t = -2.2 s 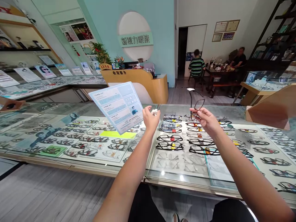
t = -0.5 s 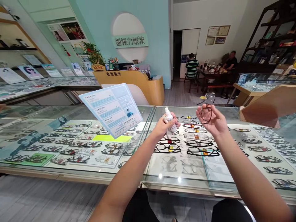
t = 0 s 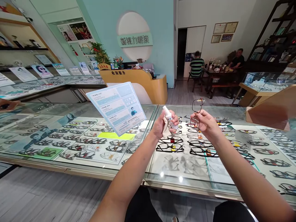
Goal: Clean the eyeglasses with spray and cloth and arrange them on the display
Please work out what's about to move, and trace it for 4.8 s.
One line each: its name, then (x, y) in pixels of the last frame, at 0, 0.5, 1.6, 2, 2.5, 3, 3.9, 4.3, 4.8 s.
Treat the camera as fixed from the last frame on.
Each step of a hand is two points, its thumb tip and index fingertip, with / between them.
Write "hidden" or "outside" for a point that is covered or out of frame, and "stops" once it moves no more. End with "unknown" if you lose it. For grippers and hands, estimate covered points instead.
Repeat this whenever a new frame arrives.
dark-framed eyeglasses with yellow tag: (196, 113) (188, 119) (190, 117) (190, 117) (191, 117) (193, 116) (192, 116) (189, 119) (193, 116)
small white spray bottle: (169, 118) (169, 120) (179, 125) (158, 109) (155, 114) stops
cream cleaning cloth: (166, 128) (166, 129) hidden hidden hidden (149, 110) (175, 124) (175, 123) (180, 122)
left hand: (166, 110)/(172, 118) (162, 107)/(171, 122) (185, 126)/(180, 129) (162, 110)/(161, 108) (157, 116)/(156, 114) (153, 111)/(145, 108) (176, 112)/(178, 117) (173, 114)/(179, 112) (175, 114)/(183, 117)
right hand: (197, 114)/(198, 115) (187, 121)/(190, 123) (190, 118)/(191, 121) (192, 116)/(192, 119) (193, 116)/(193, 119) (194, 115)/(195, 118) (193, 116)/(194, 120) (191, 119)/(192, 122) (194, 116)/(195, 119)

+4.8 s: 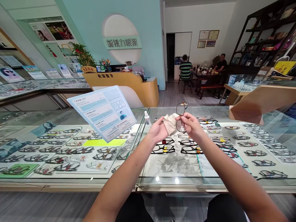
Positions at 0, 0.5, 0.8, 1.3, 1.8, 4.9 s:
dark-framed eyeglasses with yellow tag: (181, 117) (186, 114) (186, 114) (187, 115) (180, 117) (174, 78)
cream cleaning cloth: (170, 123) (174, 120) (169, 115) (178, 122) (175, 123) (179, 95)
left hand: (165, 116)/(173, 118) (170, 121)/(170, 120) (163, 114)/(162, 115) (177, 126)/(173, 127) (178, 124)/(172, 122) (183, 88)/(180, 91)
right hand: (181, 117)/(183, 120) (187, 113)/(188, 116) (185, 113)/(187, 116) (185, 113)/(186, 116) (179, 119)/(182, 123) outside

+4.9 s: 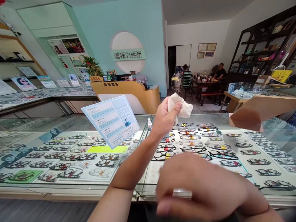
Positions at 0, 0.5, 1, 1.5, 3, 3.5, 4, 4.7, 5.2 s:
dark-framed eyeglasses with yellow tag: (176, 93) (184, 96) (182, 97) (183, 96) (172, 108) (177, 106) (177, 108) (176, 107) (174, 106)
cream cleaning cloth: (180, 106) (181, 107) (183, 112) (184, 113) (168, 101) (175, 101) (174, 101) (174, 102) (168, 100)
left hand: (183, 101)/(181, 103) (188, 103)/(188, 105) (184, 101)/(186, 105) (188, 109)/(188, 110) (163, 91)/(171, 96) (177, 100)/(177, 98) (172, 99)/(174, 103) (176, 103)/(174, 101) (161, 91)/(165, 97)
right hand: outside (186, 98)/(185, 100) (182, 98)/(182, 100) (185, 96)/(183, 98) (172, 107)/(173, 111) (176, 104)/(175, 106) (176, 107)/(175, 111) (176, 106)/(174, 109) (174, 106)/(172, 108)

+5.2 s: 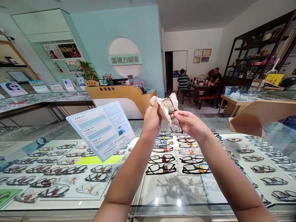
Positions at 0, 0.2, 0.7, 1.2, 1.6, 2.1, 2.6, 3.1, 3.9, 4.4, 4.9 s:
dark-framed eyeglasses with yellow tag: (173, 114) (174, 113) (180, 108) (182, 107) (190, 107) (193, 104) (188, 110) (184, 108) (176, 100) (177, 99) (178, 98)
cream cleaning cloth: (166, 107) (163, 108) (164, 111) (169, 116) (184, 118) (176, 118) (161, 96) (155, 99) (146, 102) (149, 102) (150, 102)
left hand: (158, 97)/(162, 103) (154, 96)/(158, 100) (155, 97)/(161, 99) (164, 98)/(176, 103) (182, 125)/(182, 109) (176, 112)/(175, 101) (186, 118)/(173, 93) (180, 112)/(165, 99) (170, 106)/(156, 97) (169, 106)/(159, 94) (170, 105)/(160, 96)
right hand: (173, 115)/(171, 117) (176, 112)/(174, 114) (182, 107)/(181, 110) (181, 106)/(180, 109) (190, 108)/(189, 112) (192, 103)/(191, 105) (188, 110)/(188, 118) (193, 107)/(193, 101) (191, 107)/(195, 97) (191, 106)/(194, 98) (193, 105)/(194, 96)

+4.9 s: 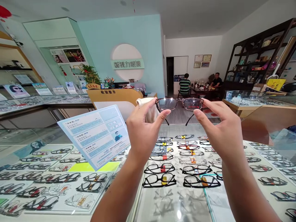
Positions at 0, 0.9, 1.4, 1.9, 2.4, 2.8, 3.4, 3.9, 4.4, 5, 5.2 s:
dark-framed eyeglasses with yellow tag: (179, 103) (178, 103) (175, 103) (177, 103) (179, 103) (175, 104) (173, 102) (176, 105) stops
cream cleaning cloth: (148, 107) (146, 108) (143, 106) (149, 110) (152, 109) (152, 109) (141, 102) (142, 100) (144, 101) (145, 100) (144, 98)
left hand: (171, 111)/(159, 100) (169, 111)/(157, 98) (165, 110)/(154, 97) (165, 110)/(157, 99) (168, 110)/(160, 98) (171, 110)/(158, 96) (170, 109)/(148, 94) (171, 112)/(150, 96) (172, 112)/(152, 95) stops
right hand: (196, 111)/(198, 100) (195, 111)/(196, 100) (191, 112)/(193, 104) (192, 112)/(198, 102) (194, 113)/(201, 96) (190, 117)/(199, 96) (199, 107)/(196, 96) (202, 103)/(198, 100) (204, 103)/(198, 101) (206, 104)/(201, 101) (206, 104)/(201, 101)

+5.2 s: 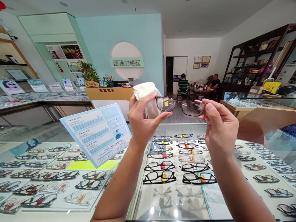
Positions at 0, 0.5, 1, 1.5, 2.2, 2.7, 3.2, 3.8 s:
dark-framed eyeglasses with yellow tag: (179, 105) (180, 106) (179, 106) (178, 105) (186, 113) (184, 120) (192, 115) hidden
cream cleaning cloth: (148, 97) (145, 94) (153, 99) (156, 108) (167, 122) (169, 127) (167, 130) (164, 134)
left hand: (172, 113)/(156, 96) (172, 112)/(157, 97) (174, 113)/(160, 96) (170, 109)/(161, 97) (172, 104)/(177, 109) (176, 107)/(181, 117) unknown
right hand: (206, 103)/(202, 101) (207, 105)/(202, 102) (206, 105)/(203, 102) (201, 104)/(198, 105) (192, 116)/(189, 108) (184, 123)/(180, 121) (186, 122)/(186, 119) (217, 145)/(217, 145)

